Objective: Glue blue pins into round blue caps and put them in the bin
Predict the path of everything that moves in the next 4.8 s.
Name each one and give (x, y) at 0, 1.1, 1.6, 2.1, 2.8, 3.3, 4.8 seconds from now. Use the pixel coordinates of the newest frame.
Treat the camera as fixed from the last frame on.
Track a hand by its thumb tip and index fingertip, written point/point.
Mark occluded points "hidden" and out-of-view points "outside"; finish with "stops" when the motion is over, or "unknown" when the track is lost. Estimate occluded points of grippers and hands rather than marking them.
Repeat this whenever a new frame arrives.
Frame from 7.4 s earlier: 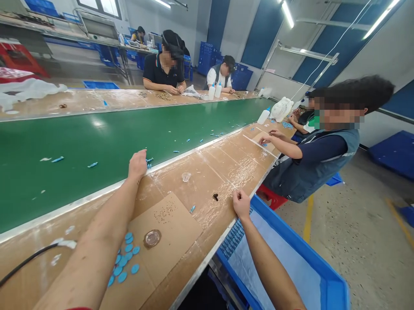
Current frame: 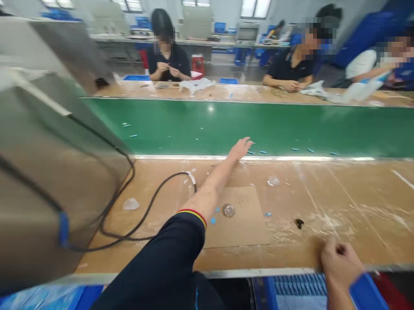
right hand: (326, 229)/(326, 239) (334, 238)/(336, 252) (334, 238)/(336, 252) (334, 237)/(336, 252) (335, 238)/(336, 253) (335, 238)/(336, 253) (331, 232)/(331, 250)

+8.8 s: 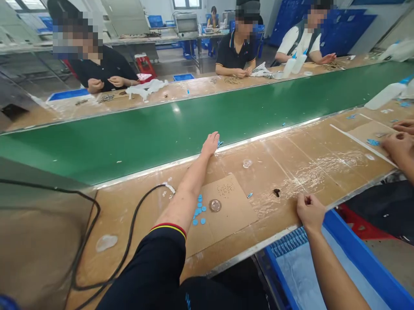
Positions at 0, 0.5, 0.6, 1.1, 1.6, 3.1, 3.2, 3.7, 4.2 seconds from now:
right hand: (301, 195)/(306, 205) (295, 190)/(299, 201) (295, 190)/(298, 201) (294, 190)/(297, 201) (295, 191)/(298, 202) (294, 191)/(297, 199) (294, 191)/(297, 199) (295, 191)/(298, 201) (295, 191)/(299, 202)

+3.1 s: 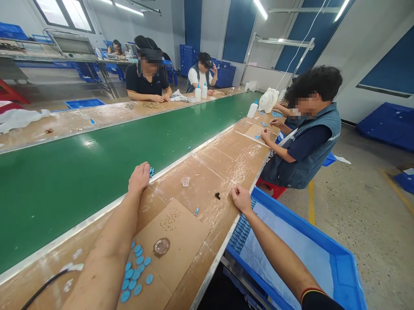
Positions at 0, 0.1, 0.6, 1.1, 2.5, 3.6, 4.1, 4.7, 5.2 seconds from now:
left hand: (146, 164)/(147, 162) (145, 163)/(147, 162) (145, 164)/(147, 162) (145, 164)/(147, 162) (152, 164)/(149, 163) (145, 163)/(150, 163) (154, 168)/(151, 163) (157, 169)/(154, 166) (159, 173)/(153, 172)

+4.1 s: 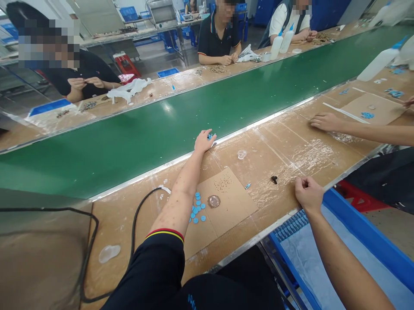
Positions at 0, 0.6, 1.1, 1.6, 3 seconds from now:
bunch of blue pins: (210, 137) (210, 137) (211, 140) (215, 139) (239, 184)
left hand: (214, 136)/(212, 131) (216, 137)/(213, 134) (217, 141)/(212, 139) (222, 141)/(218, 144) (183, 154)/(177, 155)

